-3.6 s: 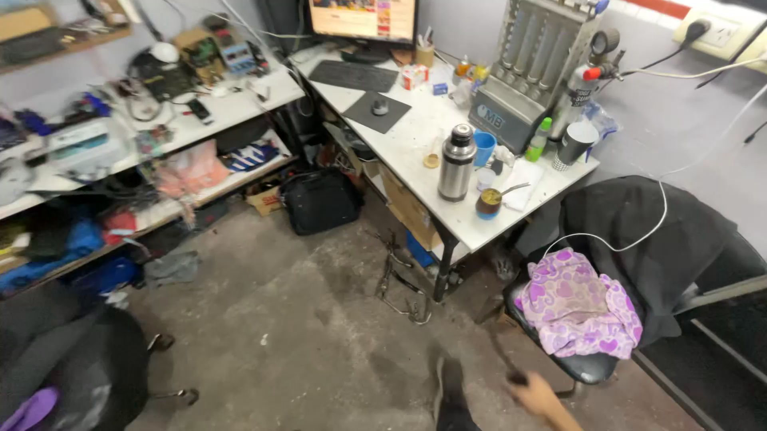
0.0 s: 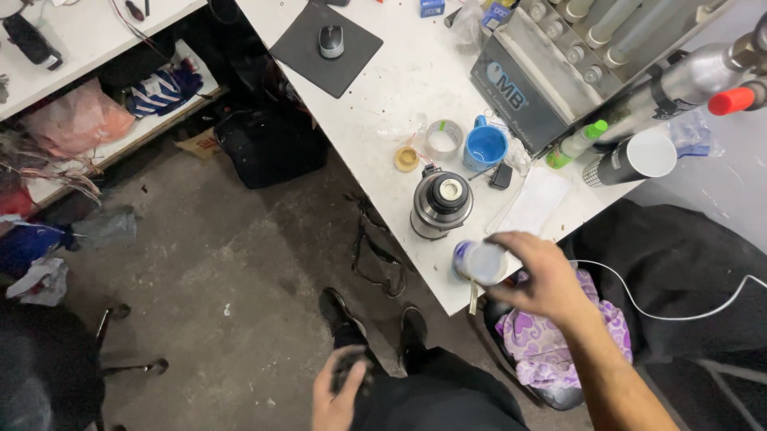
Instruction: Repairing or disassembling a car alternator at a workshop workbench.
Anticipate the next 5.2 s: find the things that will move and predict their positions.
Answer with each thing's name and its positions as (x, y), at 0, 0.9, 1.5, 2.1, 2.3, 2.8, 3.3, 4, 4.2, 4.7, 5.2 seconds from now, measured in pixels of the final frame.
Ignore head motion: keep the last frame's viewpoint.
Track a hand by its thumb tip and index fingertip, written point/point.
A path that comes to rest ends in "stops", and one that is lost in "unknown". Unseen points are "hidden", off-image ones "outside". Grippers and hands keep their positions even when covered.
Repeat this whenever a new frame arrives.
small white jar with blue patterned label: (472, 260) (423, 367) (426, 353) (416, 354) (418, 351) (422, 367) (419, 378) (414, 397) (413, 384) (414, 365) (444, 342)
translucent plastic jar lid: (487, 263) (435, 364) (442, 352) (429, 354) (427, 359) (433, 372) (432, 397) (436, 346) (428, 350) (413, 320) (407, 302)
left hand: (371, 352)/(375, 337) (418, 331)/(436, 351) (416, 322)/(428, 341) (408, 326)/(421, 336) (406, 331)/(423, 343) (416, 335)/(432, 349) (449, 410)/(442, 382) (441, 415)/(436, 381) (439, 407)/(432, 373) (437, 376)/(413, 312) (427, 364)/(400, 298)
right hand: (487, 291)/(487, 240) (451, 405)/(425, 344) (441, 394)/(427, 326) (436, 383)/(422, 326) (414, 372)/(434, 338) (432, 384)/(429, 346) (437, 416)/(442, 375) (451, 369)/(448, 324) (449, 381)/(441, 334) (439, 386)/(430, 339) (443, 368)/(448, 316)

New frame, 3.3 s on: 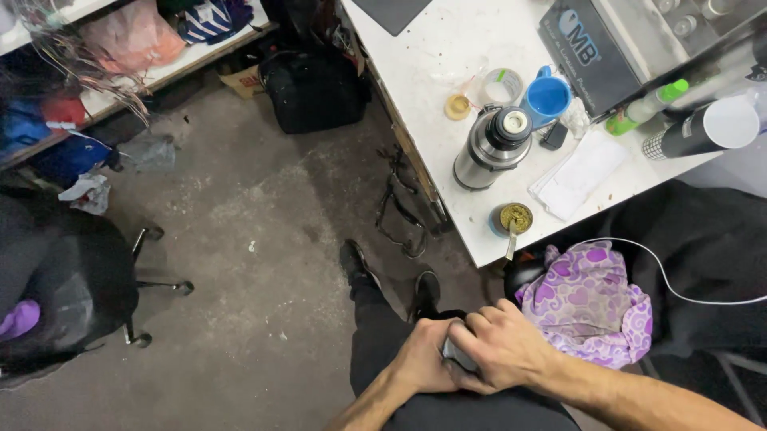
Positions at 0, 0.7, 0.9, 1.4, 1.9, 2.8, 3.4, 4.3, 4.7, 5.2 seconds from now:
small white jar with blue patterned label: (443, 332) (439, 346) (440, 333) (444, 316) (478, 296) (544, 252) (544, 234) (539, 225) stops
translucent plastic jar lid: (457, 351) (469, 302) (460, 305) (448, 275) (443, 256) (428, 273) (423, 277) (414, 280) stops
left hand: (470, 368)/(466, 340) (465, 368)/(464, 335) (464, 360)/(460, 327) (464, 332)/(447, 267) (454, 320)/(437, 251) (406, 271)/(433, 274) (411, 278)/(425, 279) (406, 282)/(417, 283) stops
right hand: (457, 370)/(467, 333) (479, 327)/(483, 282) (475, 339)/(475, 290) (465, 341)/(463, 294) (473, 324)/(486, 273) (527, 273)/(551, 237) (537, 257)/(550, 218) (528, 254)/(536, 214) stops

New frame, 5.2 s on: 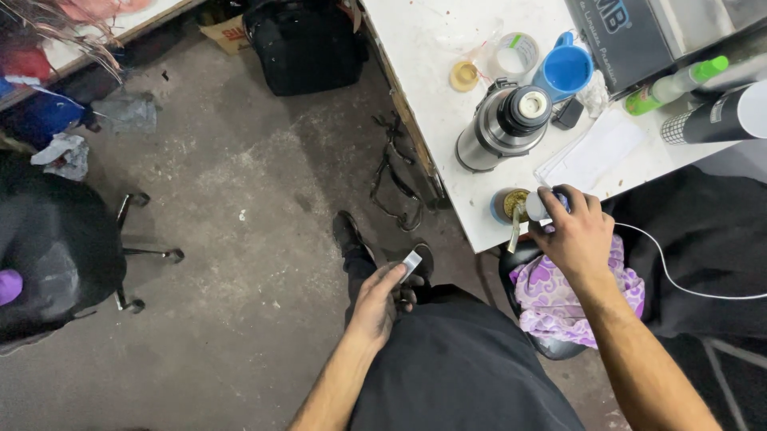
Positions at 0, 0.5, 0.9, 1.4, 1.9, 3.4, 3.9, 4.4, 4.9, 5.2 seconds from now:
small white jar with blue patterned label: (543, 206) (542, 207) (557, 205) (558, 145) (560, 132) hidden hidden (582, 145) (493, 281) (483, 294)
translucent plastic jar lid: (409, 265) (410, 266) (403, 279) (402, 269) (480, 268) hidden hidden (588, 156) (505, 287) (495, 302)
left hand: (400, 266)/(411, 268) (401, 267)/(412, 269) (398, 266)/(406, 267) (405, 265)/(411, 255) (470, 257)/(492, 244) (404, 281)/(401, 282) (398, 277)/(393, 278) (411, 270)/(409, 269) (468, 253)/(494, 271) (463, 261)/(490, 278)
right hand: (532, 232)/(541, 190) (530, 231)/(541, 192) (541, 217)/(570, 189) (544, 160)/(577, 129) (492, 291)/(484, 234) (534, 158)/(547, 131) (534, 169)/(539, 142) (563, 163)/(584, 142) (485, 305)/(499, 245) (483, 313)/(479, 264)

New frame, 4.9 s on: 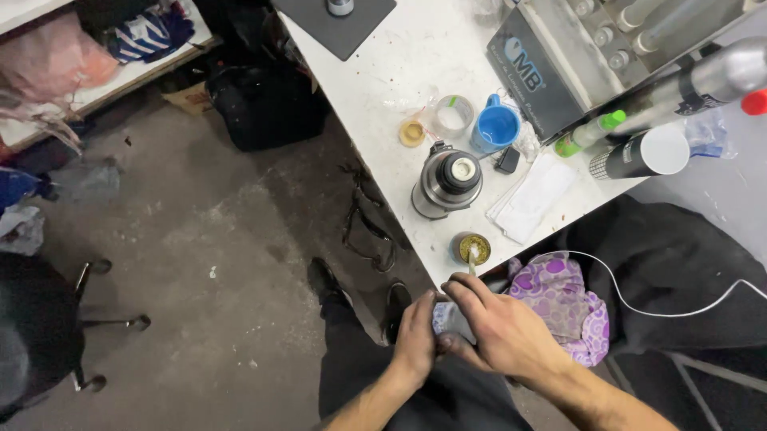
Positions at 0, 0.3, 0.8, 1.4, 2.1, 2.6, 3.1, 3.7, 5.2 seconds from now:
small white jar with blue patterned label: (443, 320) (436, 332) (442, 344) (449, 359) (435, 328) (403, 332) (412, 347) (419, 349) (421, 315)
translucent plastic jar lid: (459, 323) (451, 338) (453, 344) (476, 351) (456, 323) (441, 331) (439, 342) (449, 341) (470, 303)
left hand: (426, 292)/(452, 306) (423, 300)/(450, 314) (431, 311)/(453, 311) (439, 327)/(449, 326) (418, 304)/(432, 309) (429, 332)/(428, 304) (414, 311)/(427, 310) (421, 308)/(440, 308) (452, 302)/(452, 279)
right hand: (443, 342)/(450, 284) (441, 350)/(434, 303) (441, 355)/(435, 316) (456, 311)/(442, 304) (473, 262)/(448, 293) (448, 319)/(438, 303) (429, 355)/(421, 309) (443, 373)/(435, 321) (456, 317)/(460, 277)

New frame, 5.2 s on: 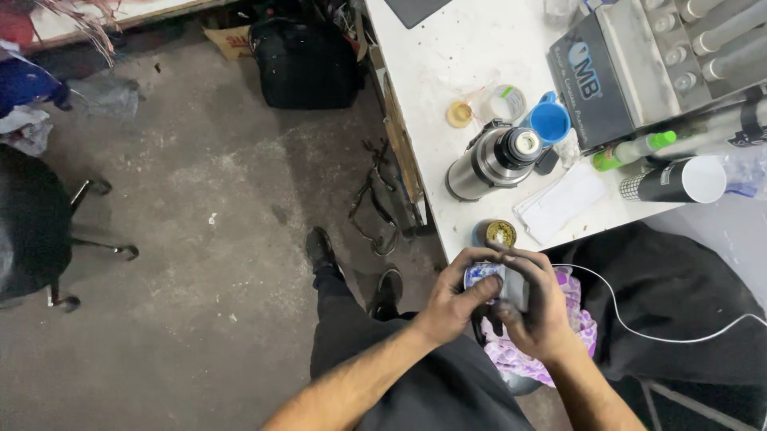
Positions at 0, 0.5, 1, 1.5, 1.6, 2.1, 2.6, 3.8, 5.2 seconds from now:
small white jar with blue patterned label: (483, 280) (491, 291) (485, 283) (494, 286) (497, 285) (499, 286) (517, 326) (507, 308) (495, 324)
translucent plastic jar lid: (514, 286) (512, 290) (522, 301) (520, 284) (523, 283) (514, 289) (540, 338) (540, 320) (516, 331)
left hand: (497, 281)/(498, 260) (495, 271)/(500, 269) (503, 269)/(504, 267) (492, 259)/(499, 268) (494, 259)/(500, 266) (492, 259)/(498, 267) (507, 298)/(509, 302) (521, 325)/(526, 282) (505, 302)/(515, 295)
right hand: (496, 298)/(510, 258) (512, 291)/(499, 260) (508, 288)/(518, 272) (543, 296)/(519, 250) (541, 294)/(525, 249) (500, 305)/(511, 255) (546, 282)/(521, 269) (542, 273)/(522, 275) (513, 287)/(484, 271)

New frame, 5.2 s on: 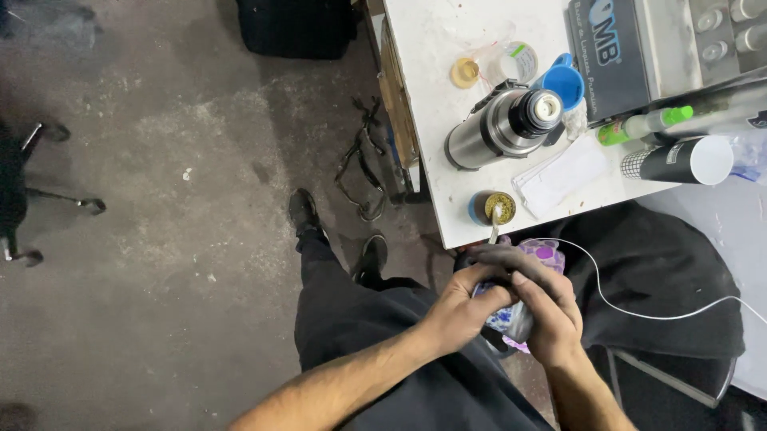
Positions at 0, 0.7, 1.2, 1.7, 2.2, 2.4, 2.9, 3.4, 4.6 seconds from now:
small white jar with blue patterned label: (497, 311) (480, 302) (478, 315) (474, 298) (472, 297) (466, 290) (471, 288) (463, 290) (462, 307)
translucent plastic jar lid: (520, 321) (506, 311) (503, 324) (498, 308) (504, 298) (498, 294) (513, 295) (488, 292) (463, 337)
left hand: (509, 289)/(520, 282) (493, 289)/(503, 284) (495, 300)/(498, 292) (490, 280)/(491, 280) (499, 318)/(506, 278) (484, 299)/(491, 265) (474, 265)/(479, 264) (466, 265)/(471, 267) (468, 354)/(477, 267)
right hand: (522, 276)/(491, 256) (548, 253)/(506, 253) (529, 253)/(483, 277) (529, 251)/(512, 257) (524, 238)/(511, 238) (521, 287)/(509, 247) (494, 316)/(515, 257) (474, 310)/(491, 256) (460, 348)/(472, 274)

